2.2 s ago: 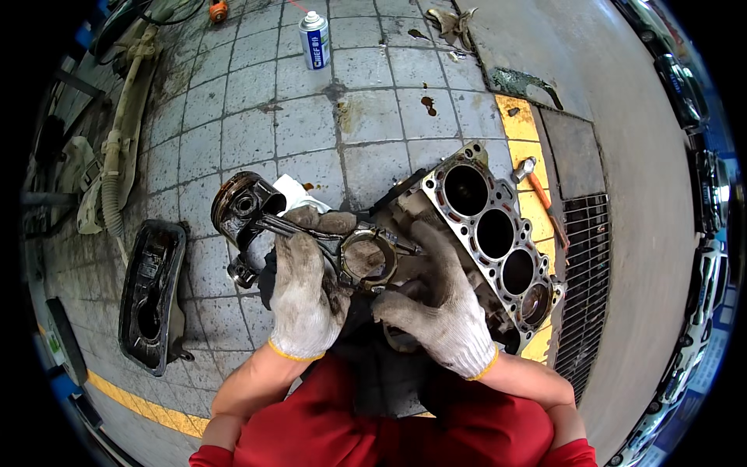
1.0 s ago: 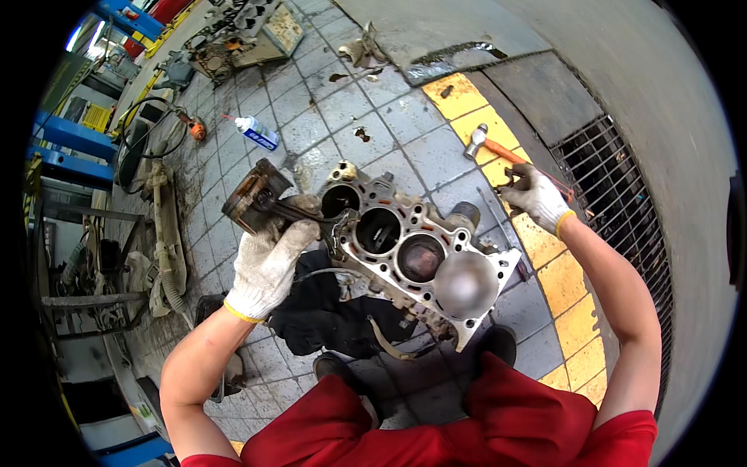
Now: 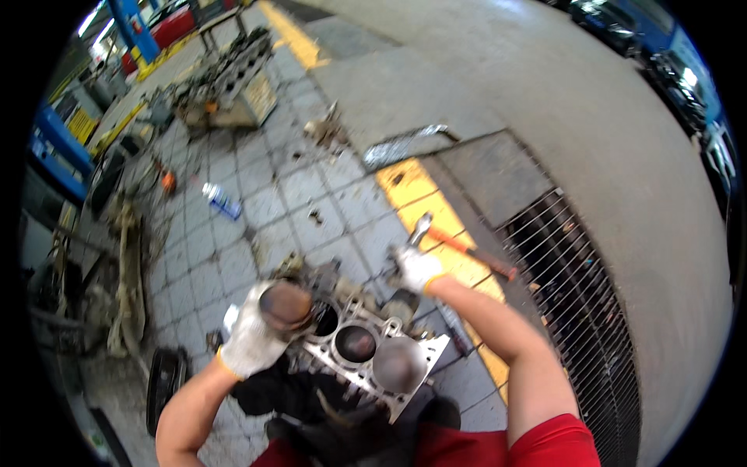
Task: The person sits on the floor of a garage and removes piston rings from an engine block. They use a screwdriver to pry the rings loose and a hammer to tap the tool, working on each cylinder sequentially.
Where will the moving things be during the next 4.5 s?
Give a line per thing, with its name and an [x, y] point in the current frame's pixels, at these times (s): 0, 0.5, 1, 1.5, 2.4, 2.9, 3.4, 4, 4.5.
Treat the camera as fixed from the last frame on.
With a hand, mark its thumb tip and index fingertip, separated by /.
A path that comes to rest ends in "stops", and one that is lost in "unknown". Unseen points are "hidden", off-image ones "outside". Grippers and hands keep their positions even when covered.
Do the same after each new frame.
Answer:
piston with connecting rod: [287, 308] [318, 321] [329, 339] [311, 365] [314, 369] [308, 355] [307, 349] stops
curved rod cap with bolts: [391, 266] [387, 269] [382, 273] [375, 277] stops
left hand: [307, 335]/[287, 294] [317, 329]/[315, 314] [317, 339]/[317, 319] [312, 349]/[314, 329] [311, 351]/[316, 331] [310, 361]/[311, 326] [310, 369]/[310, 321] [306, 350]/[304, 319] [308, 341]/[303, 319]
right hand: [390, 280]/[391, 251] [335, 346]/[328, 263] [333, 377]/[326, 287] [325, 387]/[303, 333] [332, 401]/[310, 330] [332, 379]/[326, 323] [326, 381]/[314, 330] [323, 378]/[304, 332] [322, 395]/[314, 322]

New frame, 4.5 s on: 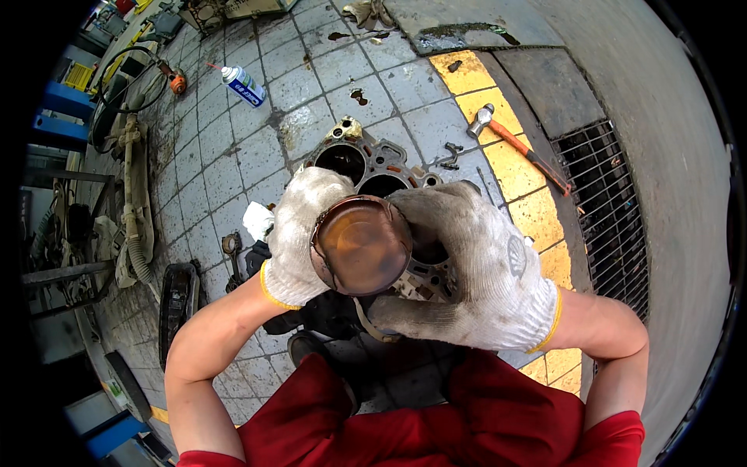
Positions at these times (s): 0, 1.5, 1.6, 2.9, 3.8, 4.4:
piston with connecting rod: [362, 245] [420, 143] [421, 144] [387, 192] [398, 194] [385, 199]
left hand: [362, 234]/[361, 202] [406, 199]/[394, 169] [408, 201]/[394, 168] [320, 157]/[320, 141] [308, 143]/[319, 123] [242, 139]/[261, 129]
right hand: [394, 311]/[399, 198] [413, 175]/[440, 97] [417, 167]/[442, 97] [395, 217]/[389, 144] [415, 224]/[403, 148] [417, 245]/[413, 148]

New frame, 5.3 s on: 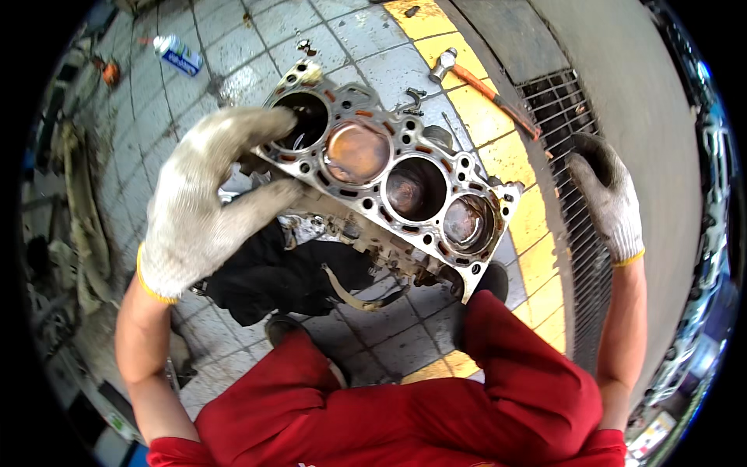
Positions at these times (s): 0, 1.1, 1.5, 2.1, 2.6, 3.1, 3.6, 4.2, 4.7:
long screwdriver with red and black handle: hidden [471, 168] [519, 138] [517, 136] [494, 133] [489, 149] [495, 117] [482, 92] [493, 232]
left hand: [278, 192]/[279, 123] [325, 241]/[291, 131] [339, 205]/[322, 109] [353, 204]/[323, 128] [367, 212]/[317, 143] [362, 212]/[324, 136] [335, 231]/[278, 186] [370, 288]/[336, 250] [443, 256]/[467, 245]
right hand: [570, 159]/[572, 140] [481, 190]/[480, 157] [542, 142]/[520, 138] [553, 152]/[529, 138] [537, 129]/[518, 137] [558, 138]/[501, 141] [547, 96]/[521, 111] [557, 61]/[543, 65] [526, 317]/[511, 308]

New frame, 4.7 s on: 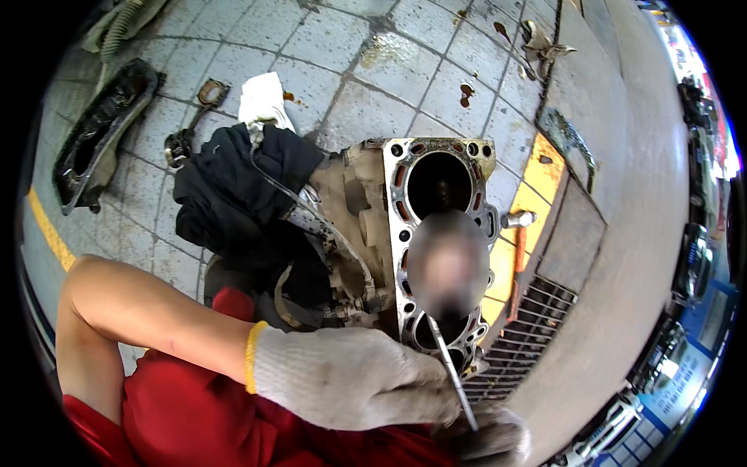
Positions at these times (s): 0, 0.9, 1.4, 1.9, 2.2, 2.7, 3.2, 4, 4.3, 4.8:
piston with connecting rod: [448, 264] [448, 264] [448, 264] [448, 264] [433, 263] [434, 262] [440, 261] [450, 259] [417, 262] [429, 262]
long screwdriver with red and black handle: [465, 403] [424, 432] [453, 414] [450, 403] [422, 400] [406, 398] [411, 402] [386, 357] [372, 359] [528, 382]
left hand: [441, 411]/[442, 396] [349, 329]/[357, 306] [356, 265]/[385, 225] [383, 276]/[409, 238] [390, 277]/[416, 241] [399, 268]/[419, 234] [416, 271]/[433, 238] [418, 290]/[450, 233] [409, 271]/[421, 243] [378, 274]/[444, 227]
right hand: [440, 463]/[441, 457] outside outside/[369, 456] outside/[389, 464] outside/[368, 454] [338, 459]/[365, 442] [352, 463]/[373, 442] [349, 423]/[372, 415] [344, 421]/[364, 413] [545, 418]/[509, 410]

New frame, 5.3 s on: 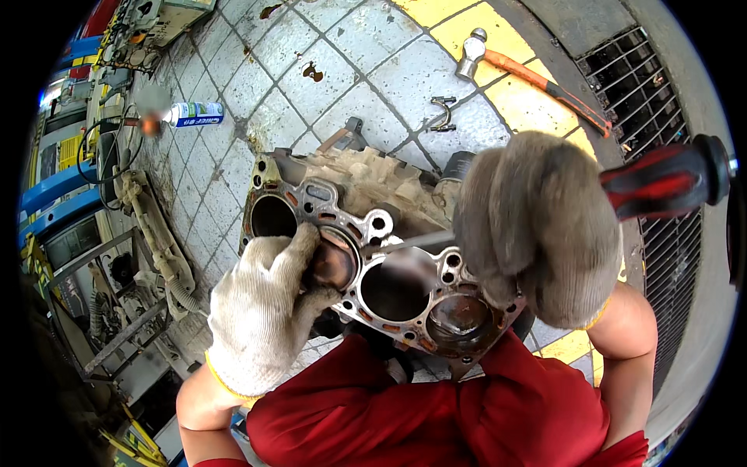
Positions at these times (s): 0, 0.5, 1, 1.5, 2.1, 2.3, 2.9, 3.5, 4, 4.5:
piston with connecting rod: [331, 260] [333, 265] [338, 273] [339, 268] [362, 278] [363, 274] [356, 254] [369, 259] [372, 260] [372, 252]
long screwdriver with red and black handle: [514, 219] [470, 220] [455, 186] [395, 131] [389, 130] [335, 115] [237, 121] [209, 166] [184, 182] [166, 195]
left hand: [326, 301]/[311, 228] [332, 320]/[312, 243] [331, 329]/[315, 248] [365, 321]/[311, 251] [384, 323]/[345, 290] [385, 320]/[345, 284] [365, 301]/[350, 258] [375, 282]/[354, 264] [374, 275]/[359, 260] [381, 279]/[359, 258]
right hand: [572, 217]/[526, 257] [580, 216]/[520, 251] [572, 167]/[517, 179] [514, 40]/[462, 57] outside/[410, 13] outside/[335, 16] [167, 9]/[203, 45] [102, 83]/[145, 124] [90, 121]/[136, 149] [102, 141]/[153, 177]

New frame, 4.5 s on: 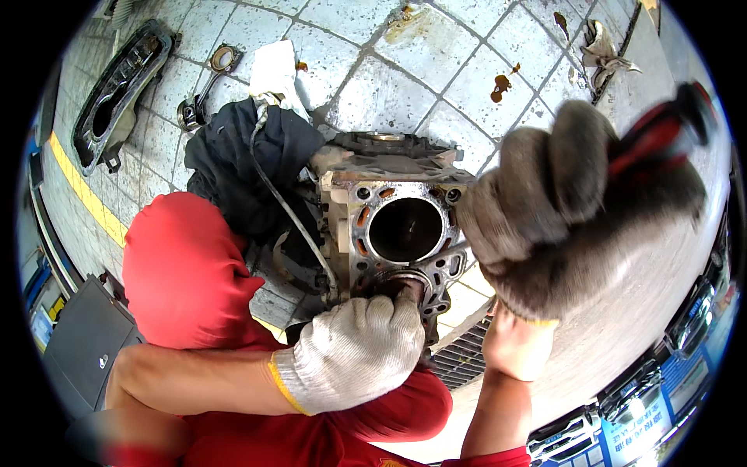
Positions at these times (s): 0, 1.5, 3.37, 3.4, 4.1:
piston with connecting rod: [403, 291] [409, 279] [417, 277] stops
long screwdriver with red and black handle: [525, 216] [287, 132] [170, 202] [165, 206] [165, 197]
left hand: [403, 323]/[403, 297] [403, 322]/[392, 325] [426, 308]/[412, 276] [429, 307]/[414, 275] [423, 317]/[405, 276]
right hand: [690, 211]/[569, 219] [366, 8]/[330, 207] unknown

